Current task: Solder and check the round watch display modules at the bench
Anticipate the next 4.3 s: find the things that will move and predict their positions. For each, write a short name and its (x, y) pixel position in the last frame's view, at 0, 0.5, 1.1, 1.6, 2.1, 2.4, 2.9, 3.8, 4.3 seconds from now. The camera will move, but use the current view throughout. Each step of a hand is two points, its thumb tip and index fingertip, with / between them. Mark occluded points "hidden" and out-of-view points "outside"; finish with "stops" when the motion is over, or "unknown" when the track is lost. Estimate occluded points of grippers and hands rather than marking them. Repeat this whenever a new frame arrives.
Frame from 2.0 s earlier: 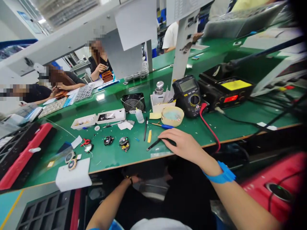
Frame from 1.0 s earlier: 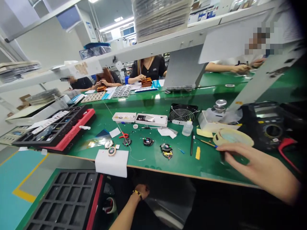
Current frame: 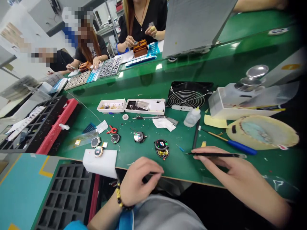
black tweezers: (215, 155) (212, 151) (204, 166) (208, 171) (207, 167) (207, 166) (208, 161) (207, 161) (213, 164)
open round watch with display module: (162, 149) (162, 141) (169, 145) (170, 147) (171, 145) stops
left hand: (237, 175)/(244, 174) (243, 159)/(244, 154) (247, 165)/(248, 160) (246, 164)/(248, 160) stops
right hand: (279, 157)/(271, 153) (277, 157)/(271, 153) (260, 164)/(258, 161) (262, 168)/(257, 165) (261, 166)/(256, 162) (261, 164)/(256, 161) (262, 162)/(259, 160) (260, 161)/(258, 159) (269, 160)/(260, 154)

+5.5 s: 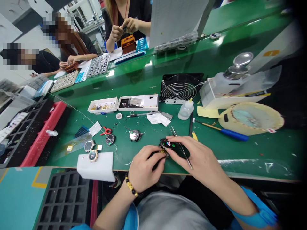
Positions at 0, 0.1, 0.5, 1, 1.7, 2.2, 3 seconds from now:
black tweezers: (182, 148) (182, 147) (182, 147) (177, 147) (184, 148) (188, 147) (207, 176)
left hand: (241, 159)/(247, 154) (242, 158)/(246, 154) (242, 159)/(246, 155) (242, 158)/(246, 154) (242, 158)/(247, 154) (242, 158)/(247, 154) (234, 159)/(239, 155)
right hand: (247, 147)/(246, 139) (248, 147)/(247, 139) (246, 146)/(247, 138) (245, 147)/(244, 139) (250, 148)/(250, 141) (258, 144)/(250, 139) (275, 169)/(269, 159)

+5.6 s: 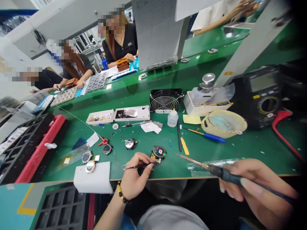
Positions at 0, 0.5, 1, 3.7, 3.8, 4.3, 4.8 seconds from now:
black tweezers: (140, 165) (145, 165) (149, 166) (153, 170) stops
soldering iron with dark blue handle: (225, 174) (221, 175) (210, 185) hidden hidden (198, 188) (196, 190)
right hand: outside outside/(302, 172) (275, 174)/(275, 181) unknown

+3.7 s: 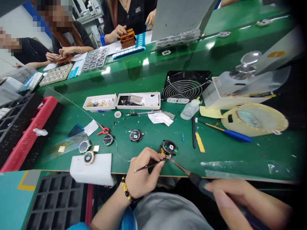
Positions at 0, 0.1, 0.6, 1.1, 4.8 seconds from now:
black tweezers: (149, 165) (148, 164) (147, 165) (149, 164) (131, 173)
left hand: (240, 162)/(238, 162) (239, 161)/(238, 162) (240, 162)/(238, 162) (240, 162)/(239, 162) (228, 157)/(231, 165)

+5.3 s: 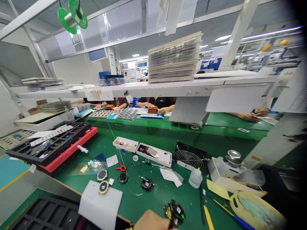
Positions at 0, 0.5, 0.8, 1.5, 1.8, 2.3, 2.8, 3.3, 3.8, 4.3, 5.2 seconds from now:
black tweezers: (178, 184) (190, 186) (184, 159) (190, 147) (193, 141) (200, 138) (203, 136) (205, 134) (191, 144) (207, 136) (204, 151)
tiny wired watch component: hidden hidden hidden hidden (184, 149) (192, 138) (196, 137) (197, 136) (190, 133) (198, 133) (193, 146)
left hand: outside (271, 219)/(253, 205) (244, 205)/(246, 202) (241, 211)/(241, 207) (243, 180)/(242, 181) (246, 168)/(241, 168) (247, 168)/(243, 168) (245, 167)/(241, 167) (242, 162)/(238, 161) (246, 166)/(241, 163) (248, 168)/(246, 170)

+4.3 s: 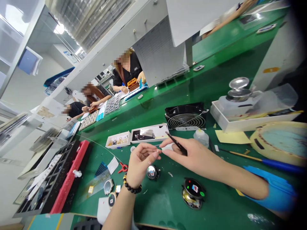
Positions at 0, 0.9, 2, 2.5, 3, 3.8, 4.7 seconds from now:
black tweezers: (177, 144) (186, 161) (192, 174) (214, 183) (243, 215) (212, 210) (204, 195)
tiny wired watch component: (161, 150) (167, 166) (170, 179) (182, 193) (203, 219) (188, 208) (183, 200)
left hand: (237, 152)/(233, 148) (240, 153)/(241, 154) (239, 155)/(240, 158) (234, 157)/(239, 158) (233, 158)/(240, 156) (243, 157)/(244, 158) (243, 158)/(244, 159)
right hand: (241, 149)/(240, 148) (244, 151)/(242, 152) (244, 152)/(242, 152) (247, 150)/(250, 151) (247, 158)/(242, 153) (246, 155)/(244, 153) (245, 153)/(247, 156)

